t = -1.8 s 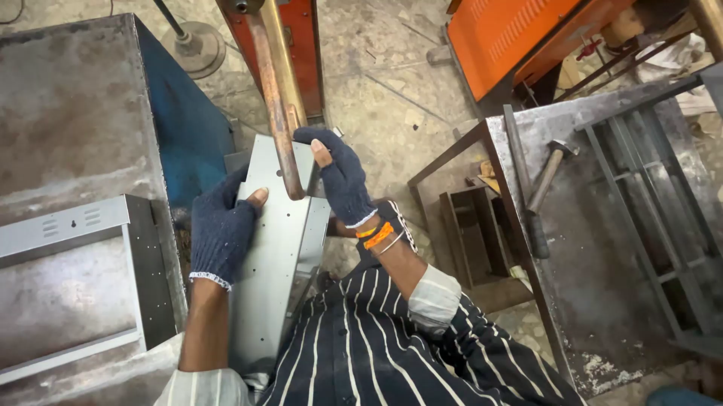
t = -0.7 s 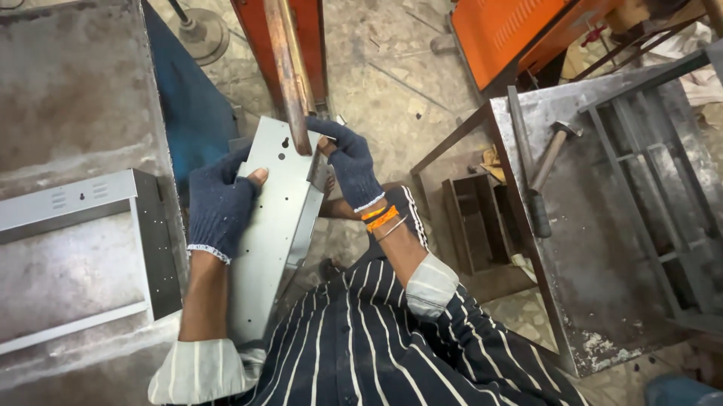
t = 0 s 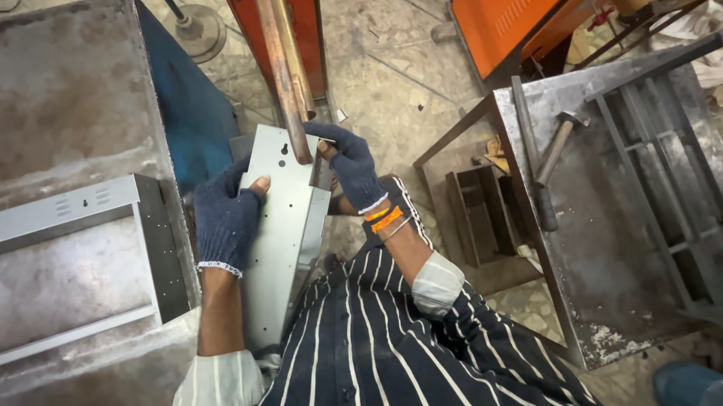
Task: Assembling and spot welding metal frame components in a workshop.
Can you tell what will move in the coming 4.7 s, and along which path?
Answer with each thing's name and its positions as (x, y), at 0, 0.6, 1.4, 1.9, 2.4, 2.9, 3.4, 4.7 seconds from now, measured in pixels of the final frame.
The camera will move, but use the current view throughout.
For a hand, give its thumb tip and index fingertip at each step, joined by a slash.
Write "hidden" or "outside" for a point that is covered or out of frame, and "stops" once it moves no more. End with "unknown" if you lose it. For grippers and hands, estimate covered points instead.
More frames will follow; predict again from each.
grey sheet metal frame: (280, 237) (278, 236) (274, 236) (277, 237) (277, 231) (273, 224) (232, 239) (264, 281)
left hand: (265, 181)/(256, 155) (264, 180)/(254, 155) (259, 179)/(251, 159) (261, 179)/(254, 160) (258, 175)/(256, 156) (260, 169)/(252, 150) (254, 165)/(234, 151) (261, 209)/(261, 213)
right hand: (319, 144)/(308, 130) (321, 171)/(311, 129) (297, 184)/(312, 131) (302, 188)/(314, 135) (306, 179)/(316, 131) (307, 181)/(318, 127) (305, 213)/(314, 158) (342, 204)/(337, 189)

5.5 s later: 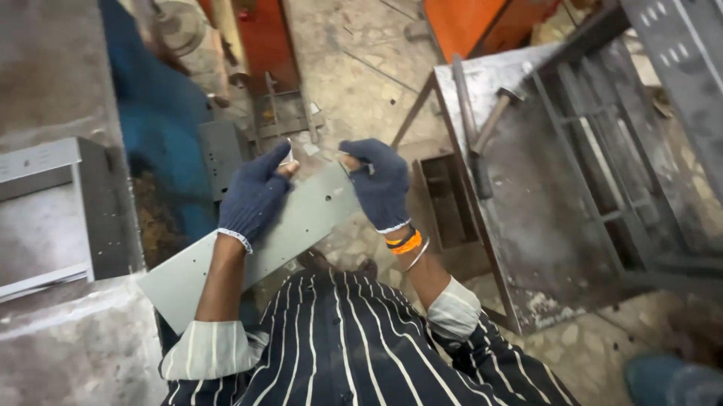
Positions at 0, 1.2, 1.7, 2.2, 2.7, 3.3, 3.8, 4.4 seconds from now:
grey sheet metal frame: (271, 237) (453, 217) (608, 239) (634, 195) (639, 192) (647, 163) (667, 158) (672, 145)
small flat metal strip: (289, 156) (399, 47) (444, 93) (466, 107) (474, 113) (472, 114) (471, 119) (467, 125)
grey sheet metal frame: (599, 169) (599, 169) (599, 169) (599, 169) (599, 169) (599, 169) (599, 169) (566, 165)
left hand: (294, 163)/(286, 147) (394, 66)/(377, 87) (438, 102)/(446, 111) (462, 117)/(468, 126) (470, 124)/(474, 132) (470, 125)/(474, 133) (468, 128)/(472, 136) (465, 134)/(469, 140)
right hand: (345, 155)/(346, 147) (447, 226)/(473, 229) (602, 190)/(633, 221) (599, 130)/(621, 128) (595, 124)/(615, 127) (597, 89)/(617, 91) (615, 86)/(656, 59) (523, 181)/(579, 158)

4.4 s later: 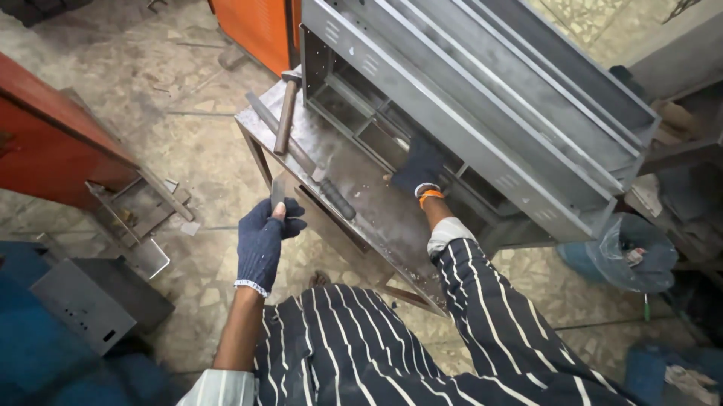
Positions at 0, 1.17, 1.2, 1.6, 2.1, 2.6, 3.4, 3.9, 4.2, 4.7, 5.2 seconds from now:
small flat metal strip: (278, 192) (258, 203) (258, 203) (257, 217) (224, 244) outside outside outside outside outside outside
long hand file with dark handle: (299, 156) (299, 156) (299, 156) (299, 156) (276, 194) outside outside outside outside outside outside
left hand: (279, 204)/(291, 202) (260, 216)/(274, 213) (261, 217)/(274, 214) (259, 230)/(270, 223) (229, 254)/(240, 245) outside/(10, 384) outside outside outside outside outside
right hand: (383, 184)/(416, 137) (391, 174)/(421, 129) (391, 175)/(421, 130) (339, 178)/(352, 156) (301, 232)/(294, 222) (147, 355)/(136, 348) outside outside outside outside outside

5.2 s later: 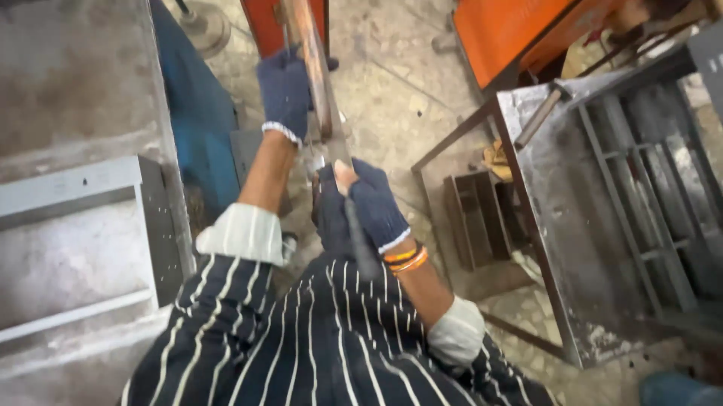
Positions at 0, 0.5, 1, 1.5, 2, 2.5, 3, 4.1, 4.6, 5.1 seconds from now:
grey sheet metal frame: (85, 242) (85, 242) (85, 242) (85, 242) (85, 242) (85, 242) (85, 242) (128, 238) (287, 183) (466, 203)
small flat metal strip: (287, 38) (286, 50) (325, 118) (350, 162) (449, 164) (442, 160) (339, 160) hidden hidden hidden
long hand file with dark handle: (341, 152) (365, 202) (435, 175) (542, 195) (673, 151) (671, 128) outside stops
left hand: (301, 59)/(318, 56) (305, 68)/(323, 68) (297, 36)/(309, 30) (365, 168)/(371, 174) (462, 173)/(465, 179) (458, 166)/(460, 172) (355, 154)/(362, 168) (231, 216)/(229, 223) (416, 207)/(411, 207) (468, 193)/(463, 196)
right hand: (342, 178)/(331, 191) (344, 180)/(338, 197) (367, 145)/(356, 156) (441, 216)/(435, 213) (514, 190)/(510, 192) (529, 177)/(544, 171) (483, 163)/(485, 150) (340, 202)/(337, 198) (417, 179)/(397, 181) (480, 178)/(469, 165)

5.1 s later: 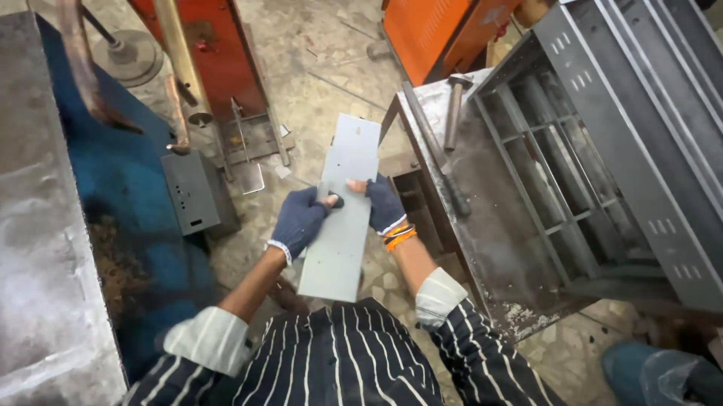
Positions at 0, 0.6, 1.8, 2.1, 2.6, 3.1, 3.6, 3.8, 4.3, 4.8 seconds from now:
grey sheet metal frame: (341, 209) (403, 230) (410, 228) (410, 227) (411, 232) (404, 231) (394, 223) (385, 219) (361, 203) (379, 176)
small flat metal strip: hidden hidden hidden hidden (356, 139) (363, 133) (353, 129) (344, 119) hidden hidden
left hand: (334, 199)/(335, 202) (373, 169)/(373, 137) (389, 174)/(393, 137) (386, 173)/(390, 136) (357, 142)/(355, 139) (368, 134)/(365, 126) (352, 124)/(362, 121) (340, 119)/(351, 112) (321, 124)/(318, 101) (325, 132)/(328, 106)
right hand: (353, 182)/(346, 169) (412, 207)/(405, 180) (427, 204)/(416, 186) (424, 203)/(420, 177) (422, 206)/(418, 178) (417, 205)/(410, 180) (399, 196)/(390, 180) (384, 189)/(376, 181) (334, 213)/(378, 142) (360, 190)/(392, 122)

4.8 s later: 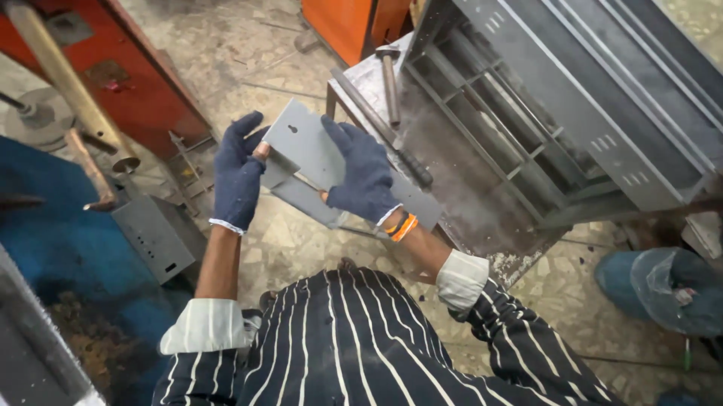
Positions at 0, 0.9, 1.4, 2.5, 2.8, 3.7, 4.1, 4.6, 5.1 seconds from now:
grey sheet metal frame: (333, 175) (260, 209) (196, 232) (175, 254) (191, 252) (192, 252) (175, 254) (180, 258) (182, 258)
left hand: (266, 148)/(259, 121) (165, 238)/(153, 236) (74, 231)/(61, 220) (74, 205)/(75, 195) (80, 207)/(77, 197) (88, 215)/(81, 204) (117, 249)/(58, 210) (127, 218)/(65, 211) (128, 217)/(66, 208)
right hand: (321, 194)/(327, 117) (240, 251)/(199, 197) (169, 265)/(119, 199) (141, 272)/(105, 197) (143, 276)/(106, 200) (139, 275)/(96, 200) (143, 277)/(96, 203) (151, 280)/(104, 207) (152, 279)/(108, 206)

